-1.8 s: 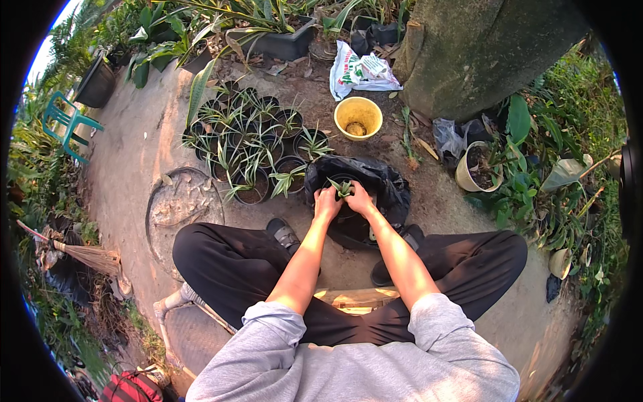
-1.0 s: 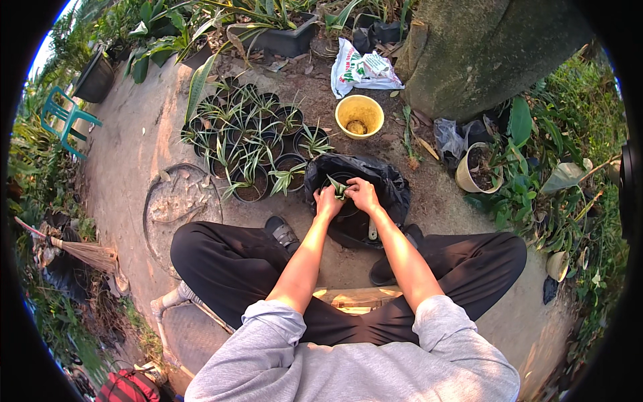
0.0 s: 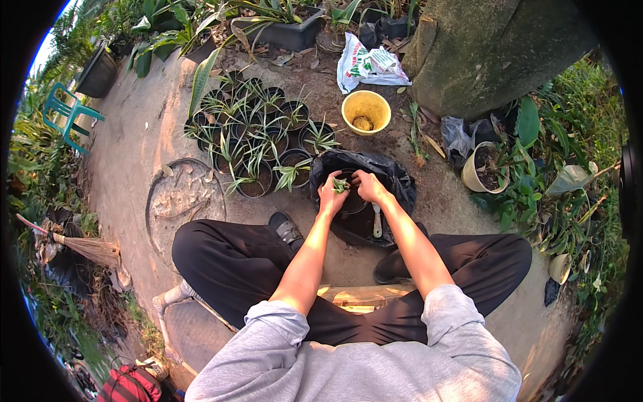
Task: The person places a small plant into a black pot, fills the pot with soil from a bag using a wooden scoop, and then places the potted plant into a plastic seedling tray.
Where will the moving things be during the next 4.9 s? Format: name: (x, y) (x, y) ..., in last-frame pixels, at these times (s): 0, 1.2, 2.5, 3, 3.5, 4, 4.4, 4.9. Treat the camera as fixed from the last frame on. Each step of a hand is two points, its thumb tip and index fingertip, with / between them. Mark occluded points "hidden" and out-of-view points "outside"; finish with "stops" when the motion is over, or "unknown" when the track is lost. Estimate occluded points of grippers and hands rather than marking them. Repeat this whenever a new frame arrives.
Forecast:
left hand: (348, 191)/(340, 172) (342, 190)/(351, 171) (329, 192)/(327, 183) (331, 197)/(332, 192) (333, 194)/(330, 188) (331, 186)/(326, 177) (331, 186)/(329, 178) (313, 187)/(311, 179)
right hand: (362, 186)/(355, 175) (357, 190)/(357, 195) (363, 188)/(366, 180) (358, 164)/(348, 176) (362, 171)/(359, 171) (352, 187)/(355, 180) (363, 186)/(372, 182) (370, 192)/(369, 190)

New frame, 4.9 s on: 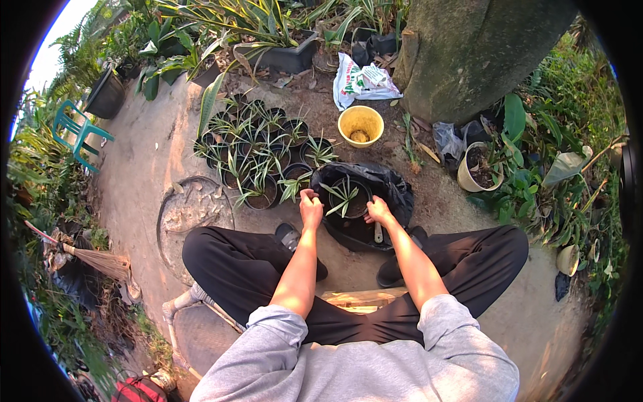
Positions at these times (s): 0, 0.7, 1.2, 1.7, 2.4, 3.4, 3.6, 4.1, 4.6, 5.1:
small striped-leaf plant: (346, 199) (334, 179) (329, 181) (323, 182) (320, 183) (326, 187) (324, 187) (330, 190) (332, 188) (314, 183)
small black pot: (350, 198) (336, 178) (331, 179) (325, 180) (323, 181) (329, 186) (327, 184) (333, 189) (337, 186) (317, 179)
wooden-handled scoop: (378, 227) (378, 227) (378, 227) (376, 214) (370, 213) (380, 197) (382, 190) (368, 180) (358, 175) (371, 192)
left hand: (314, 199)/(312, 192) (304, 170)/(318, 165) (304, 182)/(323, 178) (299, 185)/(315, 180) (297, 187)/(312, 180) (303, 189)/(315, 181) (301, 189)/(314, 180) (305, 188)/(320, 182) (310, 188)/(326, 184) (294, 191)/(309, 184)
right hand: (368, 201)/(369, 200) (362, 175)/(363, 182) (368, 172)/(366, 186) (374, 228)/(383, 220) (370, 230)/(376, 220) (390, 207)/(387, 196) (396, 199)/(391, 189) (382, 189)/(379, 177) (379, 179)/(378, 178) (381, 206)/(381, 196)

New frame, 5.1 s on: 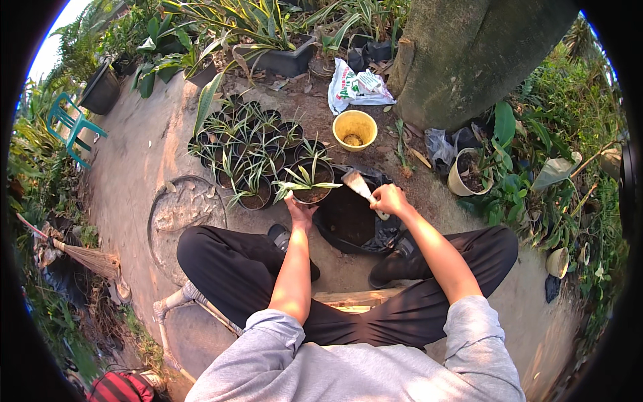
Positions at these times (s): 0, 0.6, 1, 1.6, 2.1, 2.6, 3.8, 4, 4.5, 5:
small striped-leaf plant: (308, 184) (309, 182) (305, 179) (311, 180) (317, 182) (317, 183) (324, 183) (319, 187) (319, 181) (331, 166)
small black pot: (311, 181) (311, 178) (308, 176) (315, 176) (319, 178) (320, 179) (326, 178) (325, 183) (325, 178) (336, 164)
wooden-handled scoop: (366, 193) (358, 230) (340, 223) (369, 196) (376, 174) (376, 170) (370, 212) (362, 213) (356, 216) (356, 216)
left hand: (289, 192)/(303, 185) (292, 192)/(299, 186) (294, 192)/(297, 184) (307, 192)/(304, 185) (302, 190)/(312, 184) (301, 190)/(314, 185) (306, 191)/(316, 185) (297, 195)/(311, 190) (304, 187)/(313, 183) (294, 179)/(303, 169)
right hand: (374, 208)/(374, 198) (365, 239)/(364, 232) (342, 231)/(344, 224) (377, 206)/(375, 195) (385, 181)/(382, 171) (384, 178)/(382, 168) (381, 220)/(378, 213) (372, 224)/(371, 215) (359, 178)/(355, 187) (359, 157)/(353, 167)

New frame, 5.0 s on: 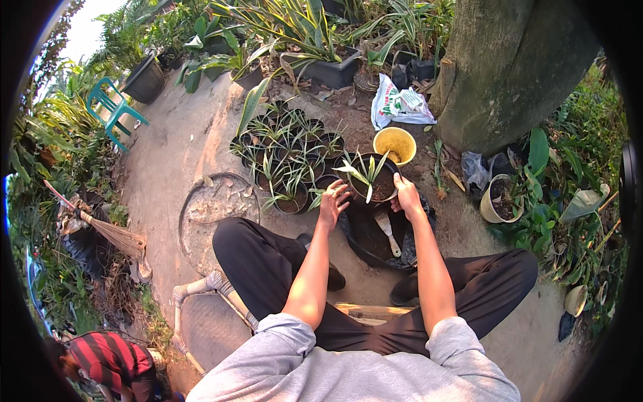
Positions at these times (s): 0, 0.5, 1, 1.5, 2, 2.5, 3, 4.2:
small striped-leaf plant: (369, 180) (333, 194) (301, 230) (308, 236) (308, 236) (306, 232) (307, 230) (309, 227)
small black pot: (374, 179) (337, 191) (304, 227) (311, 236) (311, 235) (309, 231) (311, 229) (313, 225)
left hand: (332, 189)/(341, 180) (306, 193)/(318, 186) (280, 230)/(287, 226) (295, 239)/(294, 229) (296, 245)/(291, 237) (295, 242)/(292, 236) (297, 240)/(294, 234) (344, 206)/(325, 193)
right hand: (396, 174)/(390, 183) (355, 187)/(353, 188) (318, 223)/(322, 216) (323, 233)/(331, 224) (312, 216)/(316, 213) (315, 213)/(311, 204) (326, 222)/(322, 207) (403, 210)/(414, 205)

